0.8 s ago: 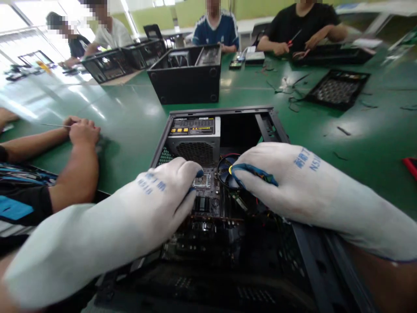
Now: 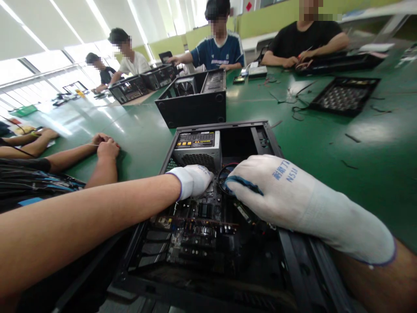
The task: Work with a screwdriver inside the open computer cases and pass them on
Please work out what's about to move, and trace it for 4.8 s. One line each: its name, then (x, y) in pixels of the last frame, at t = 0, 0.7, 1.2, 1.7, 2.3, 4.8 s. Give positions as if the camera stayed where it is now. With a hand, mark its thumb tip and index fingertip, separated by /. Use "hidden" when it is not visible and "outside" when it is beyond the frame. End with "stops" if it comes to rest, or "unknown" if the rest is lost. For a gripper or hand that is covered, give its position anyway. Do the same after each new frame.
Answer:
left hand: (205, 190)/(207, 183) (205, 190)/(208, 184) (206, 192)/(208, 183) (204, 191)/(205, 186) (205, 190)/(208, 183) (182, 191)/(184, 191)
right hand: (232, 185)/(238, 190) (231, 185)/(241, 190) (231, 186)/(240, 190) (230, 186)/(238, 189) (230, 186)/(238, 189) (189, 108)/(195, 96)

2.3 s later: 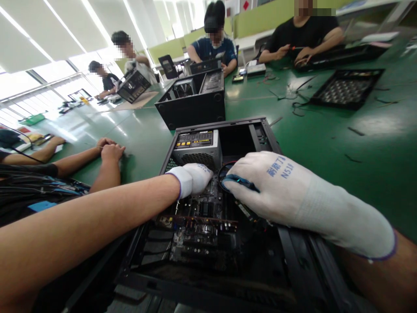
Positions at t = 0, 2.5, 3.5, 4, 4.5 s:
black computer case with red graphics card: (192, 100) (190, 104) (221, 162) (226, 211) (230, 216)
small black CPU fan with white label: hidden hidden (167, 151) (167, 151) (205, 172)
left hand: (206, 189)/(209, 183) (184, 191)/(186, 191) (159, 216)/(158, 218) (180, 270)/(168, 273) (180, 259)/(172, 264)
right hand: (227, 184)/(236, 187) (188, 109)/(194, 97) (224, 212)/(239, 204) unknown

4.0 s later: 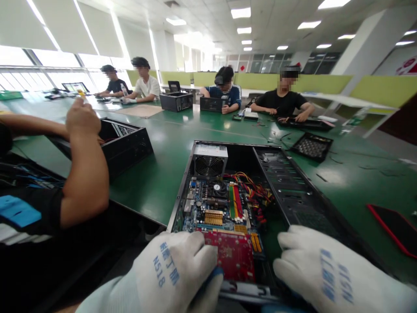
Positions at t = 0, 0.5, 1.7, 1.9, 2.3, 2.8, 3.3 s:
black computer case with red graphics card: (248, 222) (251, 226) (242, 229) stops
small black CPU fan with white label: (217, 189) (218, 188) (243, 169) stops
left hand: (216, 269)/(206, 271) (218, 258)/(209, 263) (218, 203)/(221, 192) (217, 201)/(219, 194) (220, 203)/(221, 194) (221, 204)/(220, 194) (229, 192)/(224, 180)

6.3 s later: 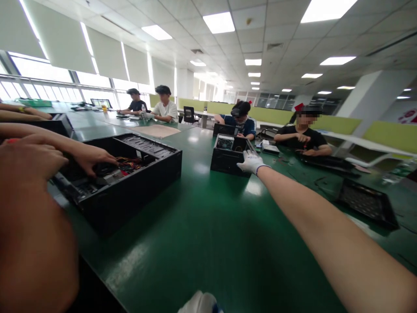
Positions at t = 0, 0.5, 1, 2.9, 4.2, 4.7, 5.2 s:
black computer case with green motherboard and turquoise fan: (231, 156) (233, 158) (246, 186) hidden outside stops
turquoise CPU fan: hidden hidden (246, 177) hidden (355, 302) (342, 294) (335, 288)
left hand: (187, 248)/(184, 234) (93, 131)/(81, 145) (216, 295)/(209, 288) unknown
right hand: (237, 165)/(244, 153) (240, 160)/(243, 156) (251, 197)/(259, 190) unknown

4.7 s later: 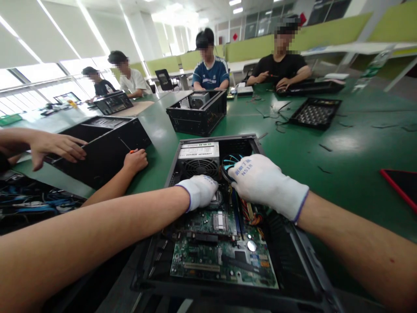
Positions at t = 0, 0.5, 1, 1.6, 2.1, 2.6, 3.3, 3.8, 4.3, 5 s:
black computer case with green motherboard and turquoise fan: (228, 222) (228, 222) (228, 222) (228, 222) (228, 222) (207, 210) (143, 180) (91, 154) stops
black computer case with yellow-label fan: (197, 112) (197, 112) (197, 112) (197, 112) (197, 112) (197, 112) (197, 112) (197, 112) (194, 115) (198, 153)
turquoise CPU fan: (233, 167) (233, 167) (233, 166) (233, 167) (228, 178) (34, 140) (34, 140) (34, 140) (34, 140) hidden
left hand: (212, 199)/(212, 193) (211, 199)/(214, 193) (213, 199)/(217, 192) (213, 206)/(217, 194) (210, 216)/(217, 189) (177, 249)/(182, 240) (133, 180)/(146, 181) (169, 200)/(171, 198) (176, 201)/(175, 194) (170, 201)/(171, 201)
right hand: (233, 183)/(238, 182) (234, 183)/(239, 182) (235, 183)/(240, 183) (232, 183)/(239, 183) (230, 195)/(235, 193) unknown

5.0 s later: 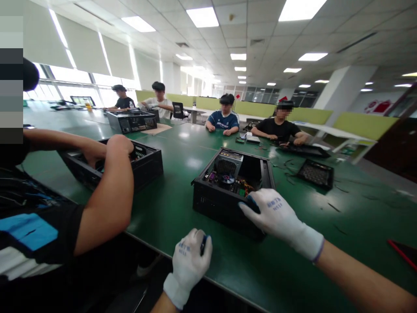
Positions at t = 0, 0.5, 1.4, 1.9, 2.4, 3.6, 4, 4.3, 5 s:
black computer case with yellow-label fan: (235, 190) (253, 218) (284, 253) (286, 261) (290, 261) (287, 267) stops
black CPU fan with yellow label: (227, 180) (227, 180) (227, 180) (227, 180) (246, 225) (275, 208) stops
left hand: (205, 238)/(205, 238) (224, 281)/(222, 287) (286, 308)/outside outside outside (264, 248)/(259, 238) (241, 241)/(247, 226) (240, 238)/(242, 225) (244, 234)/(246, 225)
right hand: (241, 204)/(252, 204) (289, 281)/(293, 271) outside (298, 275)/(296, 258) (261, 244)/(256, 243) (276, 209)/(276, 206) (280, 209)/(279, 209) (282, 210)/(280, 209) (283, 214)/(280, 213)

